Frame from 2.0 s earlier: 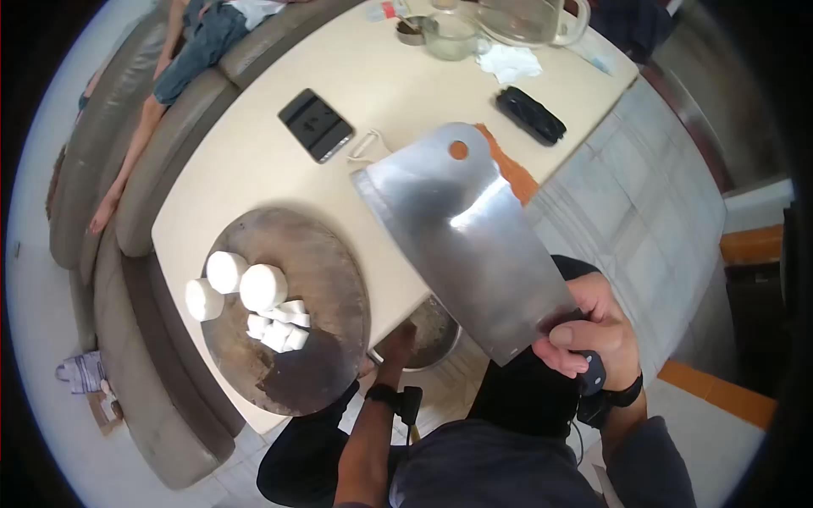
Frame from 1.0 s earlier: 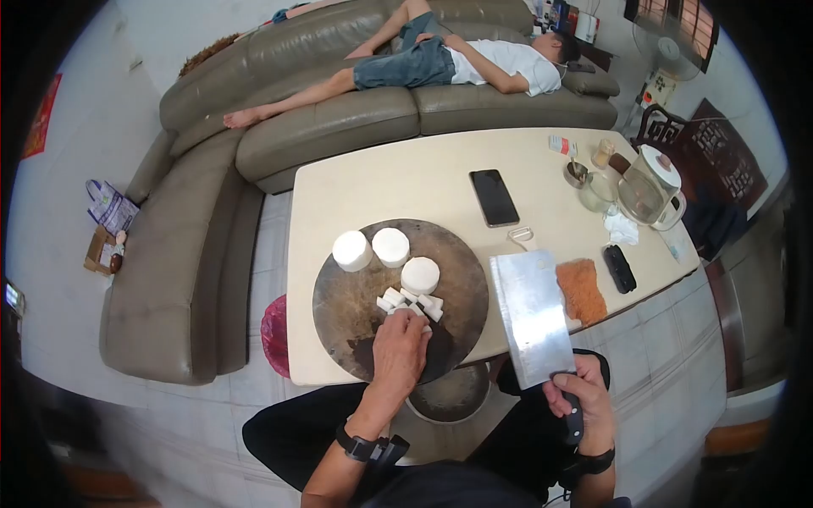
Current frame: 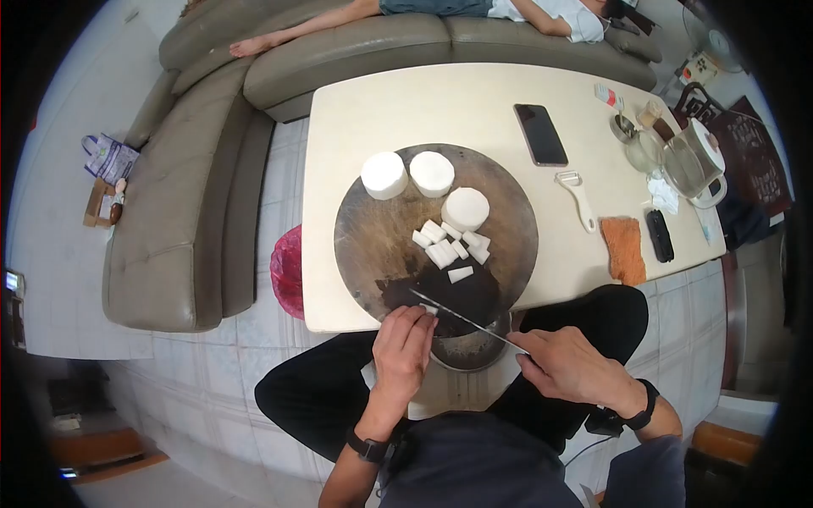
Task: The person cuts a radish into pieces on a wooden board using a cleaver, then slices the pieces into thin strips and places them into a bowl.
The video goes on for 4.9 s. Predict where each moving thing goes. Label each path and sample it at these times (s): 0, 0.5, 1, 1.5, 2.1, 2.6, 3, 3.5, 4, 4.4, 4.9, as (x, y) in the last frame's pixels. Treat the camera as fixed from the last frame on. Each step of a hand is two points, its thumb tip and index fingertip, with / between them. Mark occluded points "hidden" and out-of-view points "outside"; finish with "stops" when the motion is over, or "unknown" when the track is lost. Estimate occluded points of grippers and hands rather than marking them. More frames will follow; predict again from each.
steel cleaver with black handle: (475, 325) (461, 338) (457, 335) (429, 314) (453, 333) (433, 324) (425, 310) (436, 330) (410, 309) (426, 317) (426, 327)
small white radish piece: (428, 309) hidden hidden hidden hidden hidden (429, 326) hidden hidden hidden hidden
left hand: (431, 324)/(430, 317) (427, 335)/(426, 328) (422, 335)/(424, 329) (426, 334)/(424, 329) (422, 337)/(423, 329) (423, 336)/(423, 325) (429, 330)/(428, 325) (422, 338)/(420, 327) stops
right hand: (523, 361)/(520, 346) (522, 383)/(517, 357) (532, 387)/(522, 357) (494, 365)/(492, 352) (518, 386)/(521, 371) (502, 379)/(502, 364) (477, 358)/(480, 348) (504, 381)/(504, 369) (466, 359)/(468, 347) (486, 367)/(489, 354) (495, 375)/(495, 363)

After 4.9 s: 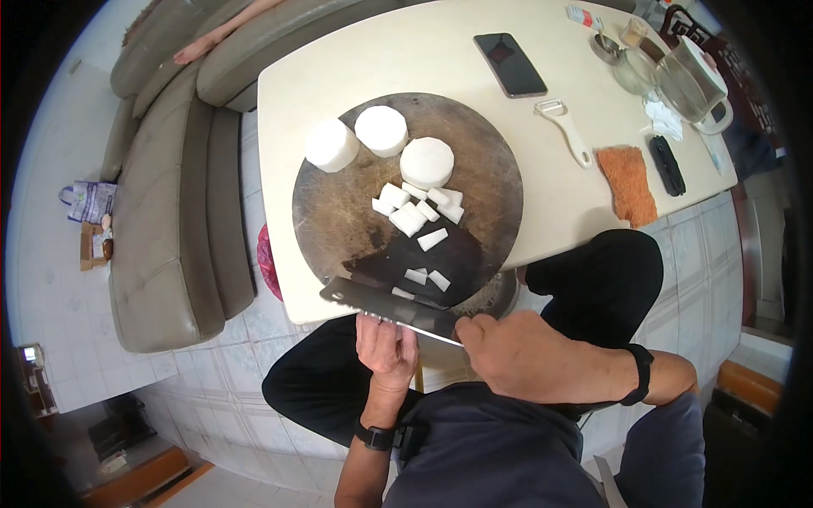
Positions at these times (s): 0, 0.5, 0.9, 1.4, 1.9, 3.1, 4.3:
steel cleaver with black handle: (396, 310) (415, 299) (422, 304) (425, 313) (405, 295) (409, 308) (381, 296)
right hand: (485, 356)/(482, 343) (491, 348)/(496, 336) (501, 350)/(504, 340) (507, 363)/(507, 345) (481, 351)/(480, 340) (483, 363)/(482, 351) (445, 341)/(453, 333)

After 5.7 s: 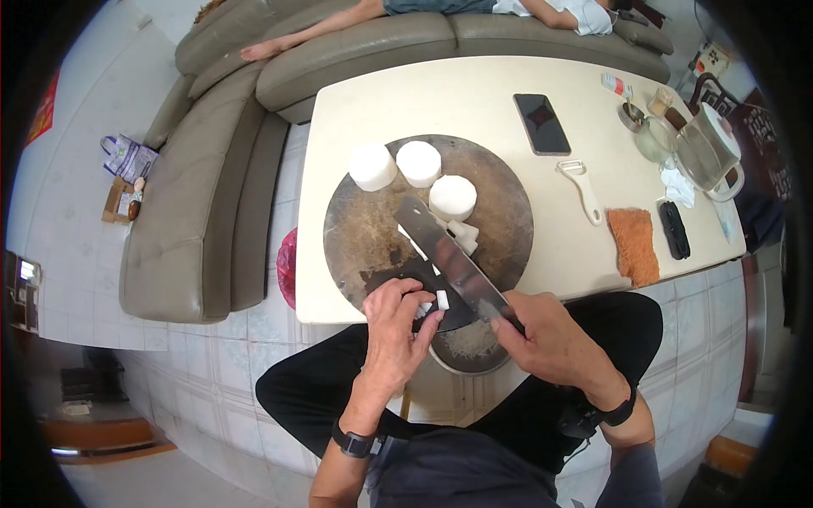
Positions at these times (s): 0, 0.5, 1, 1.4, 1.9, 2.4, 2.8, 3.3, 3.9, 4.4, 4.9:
steel cleaver with black handle: (457, 264) (467, 294) (456, 312) (439, 312) (429, 303) (422, 288) (426, 301) (427, 290) (439, 278) (436, 283) (424, 292)
left hand: (436, 317)/(429, 297) (444, 315)/(441, 303) (434, 311)/(430, 304) (427, 322)/(424, 313) (430, 316)/(425, 311) (430, 317)/(425, 309) (430, 317)/(425, 309) (432, 311)/(430, 304) (433, 312)/(427, 300) (422, 314)/(418, 299) (421, 313)/(418, 306)
right hand: (496, 325)/(511, 322) (506, 358)/(516, 352) (507, 373)/(515, 363) (506, 382)/(501, 360) (501, 368)/(498, 353) (479, 354)/(480, 337) (490, 370)/(490, 351) (485, 357)/(492, 346) (478, 333)/(483, 325) (474, 339)/(486, 332) (470, 351)/(482, 342)

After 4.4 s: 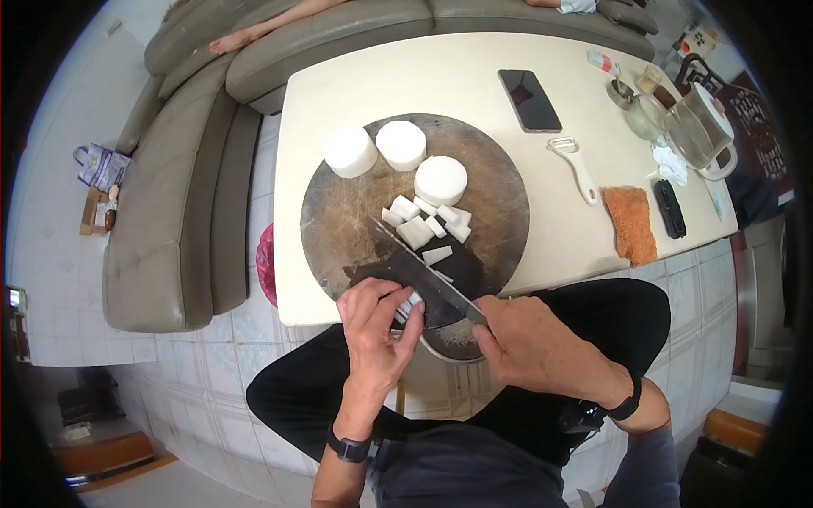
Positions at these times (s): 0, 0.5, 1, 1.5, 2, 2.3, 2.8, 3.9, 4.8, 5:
steel cleaver with black handle: (429, 277) (417, 288) (420, 291) (408, 281) (396, 285) (406, 281) (403, 263) (409, 290) (410, 282) (410, 280)
left hand: (415, 309)/(409, 294) (413, 309)/(411, 302) (415, 308)/(410, 304) (408, 310)/(409, 304) (410, 313)/(411, 305) (409, 311)/(408, 306) (411, 312)/(409, 303) (403, 319)/(405, 305) (411, 311)/(402, 304) (403, 314)/(394, 305)
right hand: (475, 335)/(487, 327) (471, 349)/(484, 338) (469, 356)/(478, 344) (463, 350)/(470, 340) (452, 355)/(452, 341) (460, 350)/(463, 338) (442, 331)/(453, 321) (451, 353)/(464, 341) (454, 345)/(467, 334) (455, 347)/(466, 337)

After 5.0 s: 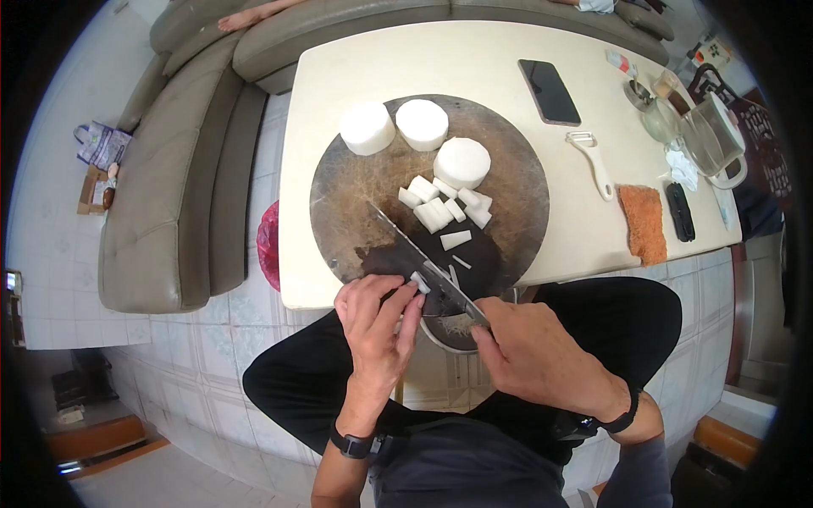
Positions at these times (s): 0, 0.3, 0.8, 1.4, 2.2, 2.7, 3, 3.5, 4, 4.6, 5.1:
steel cleaver with black handle: (429, 264) (429, 265) (430, 269) (426, 271) (433, 275) (416, 277) (432, 260) (446, 269) (447, 272) (446, 275) (441, 266)
small white radish piece: (418, 282) (426, 280) (424, 281) (426, 283) (433, 281) (436, 284) (438, 286) (436, 287) (437, 282) stops
left hand: (417, 300)/(409, 290) (418, 291)/(419, 278) (418, 296)/(417, 287) (423, 297)/(419, 288) (420, 296)/(424, 287) (419, 301)/(417, 293) (423, 298)/(430, 285) (426, 301)/(428, 293) (430, 295)/(431, 287) stops
right hand: (474, 336)/(486, 326) (475, 336)/(486, 325) (475, 338)/(488, 326) (477, 340)/(489, 329) (486, 342)/(495, 328) (480, 347)/(480, 333) (483, 331)/(493, 319) (491, 344)/(495, 326) (495, 350)/(497, 327) (494, 354)/(498, 331) (496, 340)/(504, 329)

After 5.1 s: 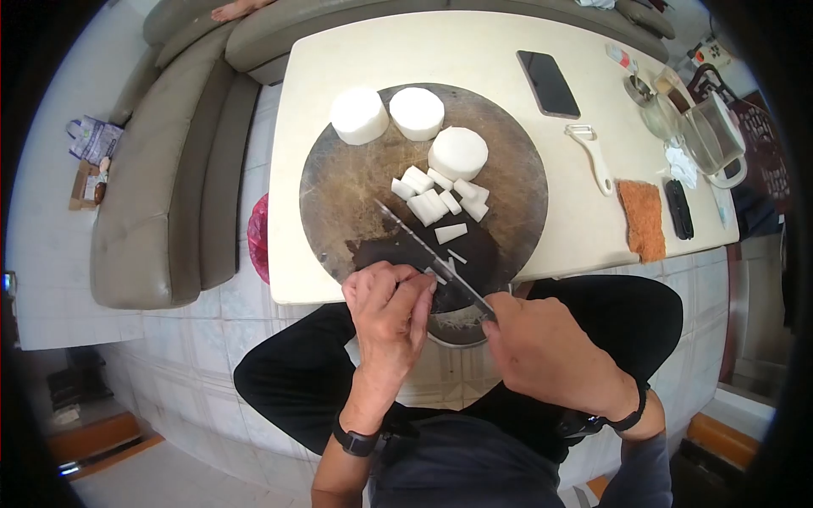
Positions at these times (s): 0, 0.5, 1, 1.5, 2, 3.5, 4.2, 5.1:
steel cleaver with black handle: (437, 260) (438, 269) (436, 252) (428, 252) (421, 265) (414, 261) (412, 255) (425, 254)
small white radish piece: (433, 276) (432, 276) (425, 281) (421, 278) (420, 278) (416, 277) (419, 279) (409, 275)
left hand: (426, 290)/(428, 279) (428, 290)/(428, 280) (426, 295)/(421, 279) (414, 291)/(418, 280) (402, 302)/(417, 281) (405, 309)/(419, 287) (405, 303)/(416, 286) (398, 281)/(398, 272)
right hand: (494, 338)/(502, 326) (493, 344)/(506, 332) (477, 320)/(490, 311) (483, 325)/(496, 315) (485, 331)/(496, 322) (476, 333)/(484, 320) (472, 326)/(478, 315) (473, 320)/(489, 314)

